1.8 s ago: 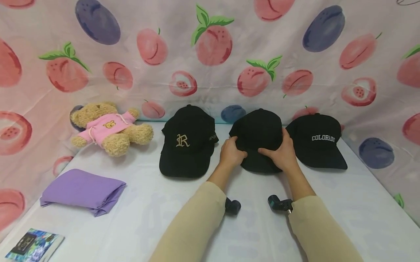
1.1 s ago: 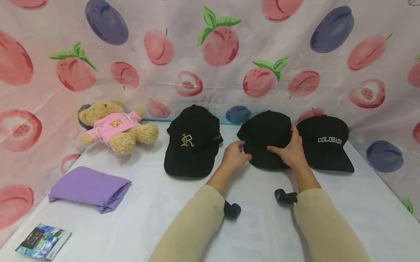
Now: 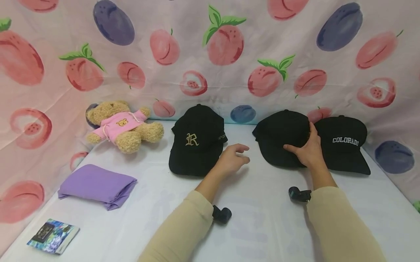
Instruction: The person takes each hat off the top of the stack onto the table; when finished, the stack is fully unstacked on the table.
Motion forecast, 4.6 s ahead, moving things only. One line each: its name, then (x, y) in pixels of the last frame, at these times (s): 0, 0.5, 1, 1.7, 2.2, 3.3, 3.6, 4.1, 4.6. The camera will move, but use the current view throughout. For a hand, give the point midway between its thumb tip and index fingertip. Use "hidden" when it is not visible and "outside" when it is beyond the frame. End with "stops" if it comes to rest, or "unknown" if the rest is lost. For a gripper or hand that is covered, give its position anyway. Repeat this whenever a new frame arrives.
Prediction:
left hand: (250, 153) (246, 155) (239, 155) (233, 153) (229, 151) (196, 135) (185, 133) (177, 136) (178, 145)
right hand: (299, 133) (302, 133) (303, 132) (298, 129) (281, 128) (245, 132) (238, 132) (226, 134) (219, 139)

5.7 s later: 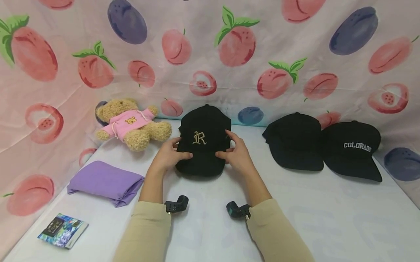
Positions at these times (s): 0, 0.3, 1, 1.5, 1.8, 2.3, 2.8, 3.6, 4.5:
black cap with gold R: (203, 140) (203, 140) (211, 137) (220, 136) (223, 134) (231, 135) (237, 136) (246, 137) (250, 136)
left hand: (188, 146) (189, 144) (196, 141) (204, 139) (208, 138) (216, 138) (222, 139) (230, 141) (236, 140)
right hand: (222, 141) (223, 140) (231, 136) (240, 133) (245, 133) (252, 134) (257, 135) (265, 135) (268, 136)

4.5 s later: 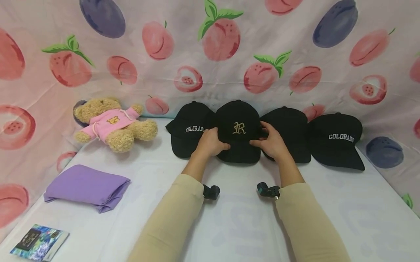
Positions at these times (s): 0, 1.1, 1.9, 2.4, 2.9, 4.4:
left hand: (224, 136) (227, 134) (218, 131) (195, 130) (180, 139) (174, 143)
right hand: (256, 131) (260, 128) (244, 117) (217, 129) (203, 136) (204, 139)

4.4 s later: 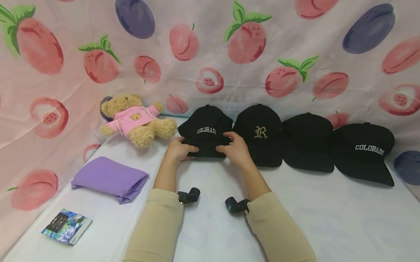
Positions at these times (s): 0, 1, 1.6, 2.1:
black COLORADO cap: (206, 131) (202, 124) (208, 121) (210, 125)
left hand: (192, 143) (185, 136) (191, 133) (195, 138)

